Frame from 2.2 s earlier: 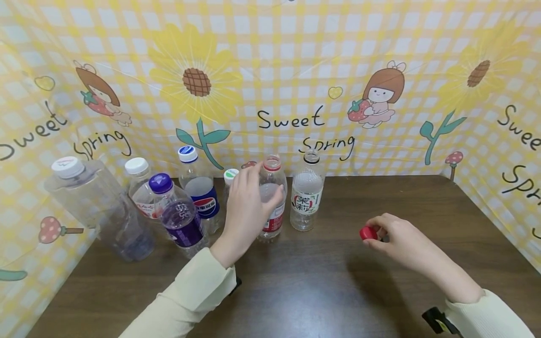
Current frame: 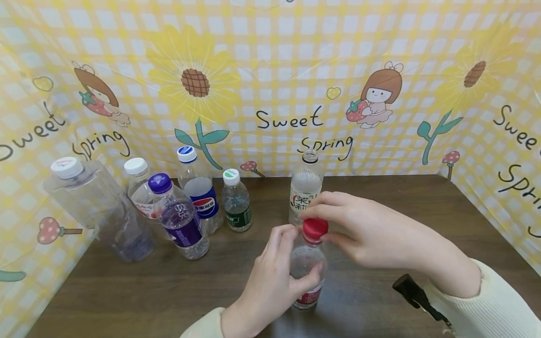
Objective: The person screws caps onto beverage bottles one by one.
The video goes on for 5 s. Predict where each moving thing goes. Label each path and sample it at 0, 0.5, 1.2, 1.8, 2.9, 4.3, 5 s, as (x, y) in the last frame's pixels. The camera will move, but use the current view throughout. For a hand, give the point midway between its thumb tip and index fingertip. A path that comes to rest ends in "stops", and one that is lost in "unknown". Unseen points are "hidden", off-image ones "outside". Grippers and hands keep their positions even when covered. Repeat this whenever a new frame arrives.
right hand: (306, 225) (302, 232) (300, 235) (307, 229) (298, 234) (307, 231) (303, 237)

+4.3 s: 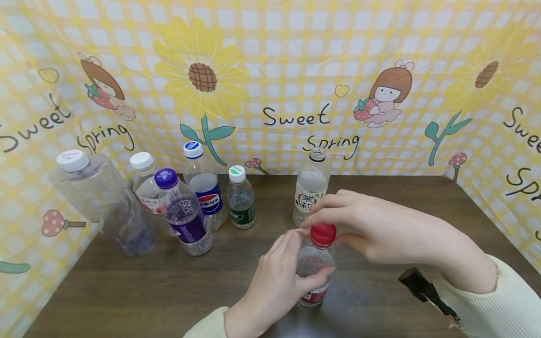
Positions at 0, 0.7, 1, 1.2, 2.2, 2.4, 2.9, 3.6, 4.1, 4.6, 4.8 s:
clear bottle with red label: (315, 269) (316, 268) (315, 267) (316, 267) (316, 269) (316, 269) (317, 269) (318, 269) (320, 269) (303, 248) (292, 233)
red bottle cap: (323, 234) (323, 232) (323, 231) (322, 232) (322, 231) (324, 232) (324, 235) (325, 234) (327, 234) (306, 208) (290, 191)
left hand: (313, 253) (314, 252) (315, 252) (315, 251) (315, 252) (315, 253) (314, 255) (315, 254) (317, 250) (298, 224) (285, 208)
right hand: (315, 231) (311, 236) (310, 237) (310, 237) (308, 236) (305, 239) (312, 234) (310, 238) (309, 236) (357, 206) (373, 215)

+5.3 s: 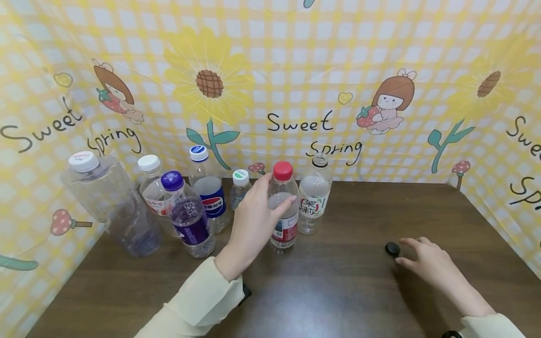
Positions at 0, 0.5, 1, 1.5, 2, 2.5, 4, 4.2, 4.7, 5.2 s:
clear bottle with red label: (283, 208) (279, 200) (279, 197) stops
red bottle cap: (282, 170) (279, 163) (279, 161) (275, 160) stops
clear tea bottle with white label: (314, 196) (314, 196) (314, 196) (314, 196) (314, 196) (314, 196) (322, 200) (325, 205) (323, 232) (325, 253)
black bottle cap: (392, 249) (392, 249) (394, 252) (396, 258) (398, 260) (401, 252) (394, 223) (393, 221) (386, 215) (367, 205)
left hand: (275, 186) (272, 179) (271, 176) (268, 175) (270, 173) (303, 186) (310, 185) (311, 191) (313, 215) (315, 238)
right hand: (386, 248) (381, 248) (381, 252) (383, 256) (385, 256) (388, 249) (377, 221) (376, 219) (366, 213) (348, 205)

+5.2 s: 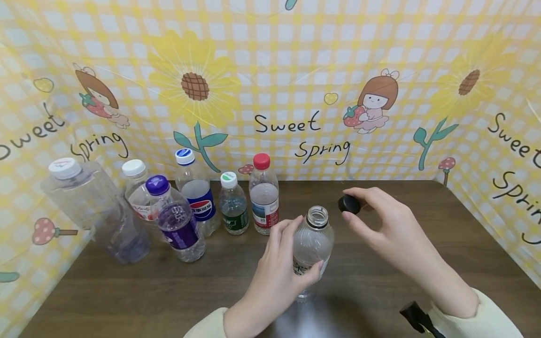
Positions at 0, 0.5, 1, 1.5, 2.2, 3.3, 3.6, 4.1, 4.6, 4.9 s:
black bottle cap: (349, 204) (318, 212) (312, 218) (311, 221) stops
left hand: (303, 239) (297, 243) (296, 244) stops
right hand: (333, 205) (304, 212) (297, 217) (296, 220) (297, 222) (295, 225) (296, 229) (293, 223) (293, 227) (295, 229)

